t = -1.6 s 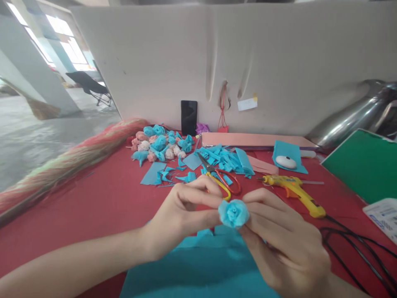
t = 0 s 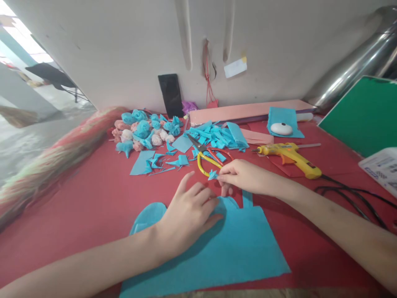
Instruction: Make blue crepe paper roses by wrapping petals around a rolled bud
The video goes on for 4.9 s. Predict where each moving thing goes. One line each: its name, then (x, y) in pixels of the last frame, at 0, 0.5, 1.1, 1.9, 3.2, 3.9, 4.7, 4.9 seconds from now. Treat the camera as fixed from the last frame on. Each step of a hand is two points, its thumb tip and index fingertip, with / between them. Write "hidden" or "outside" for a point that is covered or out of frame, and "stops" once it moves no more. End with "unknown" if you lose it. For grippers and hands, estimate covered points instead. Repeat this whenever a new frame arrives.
blue crepe paper rose: (213, 175) (210, 176) (211, 175) (212, 171) (216, 190) (217, 188) (206, 167) (213, 162)
blue crepe paper petal: (228, 205) (228, 205) (228, 205) (228, 205) (228, 205) (230, 206) (197, 185) (202, 178)
left hand: (221, 214)/(218, 208) (232, 262)/(233, 255) (218, 220)/(213, 206) (215, 222)/(221, 214) (218, 221)/(219, 217) (214, 213)/(223, 209) (186, 179)/(201, 180) (191, 178)/(199, 157)
right hand: (211, 185)/(209, 181) (212, 181)/(217, 193) (215, 179)/(222, 191) (216, 177)/(223, 189) (224, 194)/(225, 204) (224, 193)/(226, 204) (209, 178)/(201, 196) (212, 173)/(198, 188)

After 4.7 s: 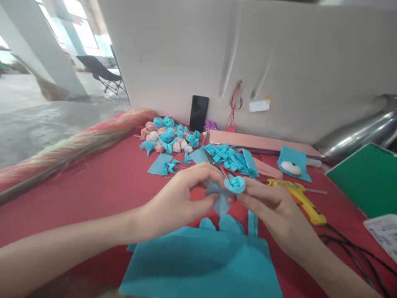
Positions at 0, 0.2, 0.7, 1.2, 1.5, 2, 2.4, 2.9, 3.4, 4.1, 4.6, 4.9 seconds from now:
blue crepe paper rose: (235, 184) (245, 182) (254, 207) (249, 217) (245, 216) (247, 199) (246, 203) (241, 213) (238, 207) (237, 205) (235, 185) (233, 185)
blue crepe paper petal: (218, 198) (224, 193) (226, 188) (235, 204) (235, 204) (233, 195) (229, 187) (236, 198) (234, 195) (235, 193) (224, 189) (222, 191)
left hand: (213, 190)/(227, 194) (218, 190)/(229, 175) (223, 189)/(226, 192) (229, 208)/(245, 214) (228, 211)/(241, 230) (227, 206)/(241, 211) (225, 191)/(236, 206) (229, 211)/(247, 223) (230, 210)/(242, 226) (231, 210)/(243, 219) (222, 199)/(241, 200) (224, 193)/(236, 208)
right hand: (234, 194)/(228, 207) (240, 191)/(230, 199) (247, 211)/(237, 222) (241, 212)/(239, 231) (237, 210)/(234, 225) (237, 204)/(232, 215) (241, 205)/(229, 211) (236, 210)/(223, 219) (234, 208)/(221, 216) (237, 205)/(245, 193) (231, 194)/(228, 197) (228, 195)/(225, 194)

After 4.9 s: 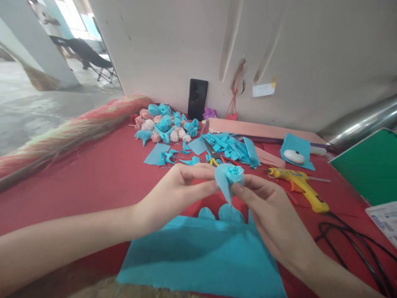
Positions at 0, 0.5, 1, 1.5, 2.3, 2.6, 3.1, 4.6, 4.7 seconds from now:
blue crepe paper rose: (234, 174) (232, 182) (227, 183) (228, 189) (234, 187) (245, 192) (241, 219) (243, 198) (244, 208)
blue crepe paper petal: (222, 180) (223, 186) (220, 184) (218, 186) (223, 185) (233, 186) (242, 204) (229, 193) (232, 198)
left hand: (224, 183)/(237, 198) (229, 193)/(237, 202) (225, 195)/(227, 201) (224, 199)/(231, 205) (232, 198)/(237, 204) (226, 178)/(239, 190) (236, 200)/(236, 211) (225, 199)/(232, 186) (223, 197)/(234, 188)
right hand: (228, 185)/(224, 184) (226, 194)/(228, 199) (223, 202)/(227, 202) (221, 202)/(220, 205) (229, 200)/(228, 202) (235, 196)/(233, 186) (246, 207)/(230, 213) (232, 201)/(232, 204) (234, 204)/(231, 212)

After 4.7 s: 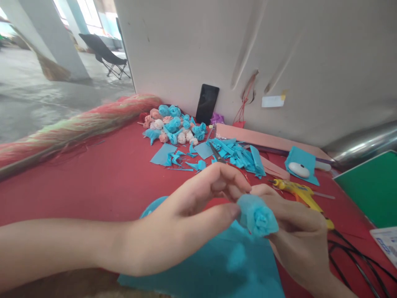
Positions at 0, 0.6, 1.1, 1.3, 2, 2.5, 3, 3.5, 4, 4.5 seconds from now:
blue crepe paper rose: (261, 219) (264, 232) (257, 235) (250, 217) (228, 211) (221, 213) (219, 217) (216, 226) (223, 229) (214, 223)
blue crepe paper petal: (247, 207) (248, 217) (242, 224) hidden hidden hidden hidden hidden hidden hidden
left hand: (239, 205)/(254, 198) (269, 242)/(274, 230) (262, 253)/(273, 235) (258, 227)/(263, 216) (229, 225)/(257, 193) (220, 223)/(254, 209) (213, 222)/(249, 213) (218, 231)/(261, 230) (217, 227)/(261, 228) (219, 224)/(248, 212)
right hand: (246, 213)/(247, 222) (257, 227)/(249, 225) (254, 222)/(247, 235) (252, 215)/(248, 234) (235, 217)/(229, 225) (236, 218)/(226, 221) (276, 250)/(225, 223) (261, 241)/(223, 224) (245, 236)/(228, 242) (243, 230)/(225, 220)

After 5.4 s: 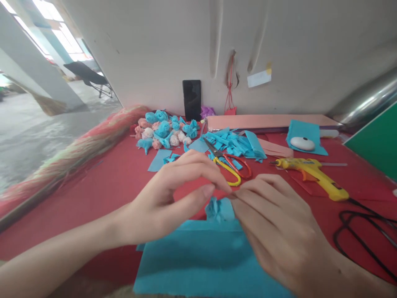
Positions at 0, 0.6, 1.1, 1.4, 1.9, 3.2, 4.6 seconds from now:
blue crepe paper rose: (216, 210) (226, 201) (223, 238) (225, 245) (226, 250) (220, 233) (221, 213)
left hand: (213, 186)/(234, 199) (221, 195)/(236, 190) (223, 202)/(223, 216) (226, 227)/(223, 230) (228, 227)/(222, 232) (239, 259)/(247, 251) (235, 230)/(237, 212)
right hand: (242, 207)/(229, 216) (230, 203)/(231, 234) (232, 208)/(233, 233) (231, 215)/(232, 241) (222, 236)/(223, 248) (227, 228)/(227, 255) (223, 218)/(232, 242)

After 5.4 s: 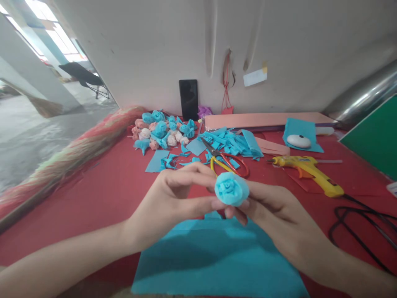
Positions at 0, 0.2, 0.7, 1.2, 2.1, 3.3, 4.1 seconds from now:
blue crepe paper rose: (231, 190) (228, 195) (224, 196) (223, 200) (240, 235) (234, 227) (239, 178)
left hand: (229, 208)/(232, 204) (230, 207)/(237, 215) (228, 208)/(231, 212) (222, 207)/(229, 205) (211, 216)/(249, 221) (238, 250)/(249, 227) (223, 191)/(230, 189)
right hand: (225, 194)/(233, 226) (223, 200)/(233, 237) (220, 203)/(215, 237) (219, 211)/(213, 224) (241, 210)/(223, 217) (241, 208)/(222, 213) (238, 185)/(226, 204)

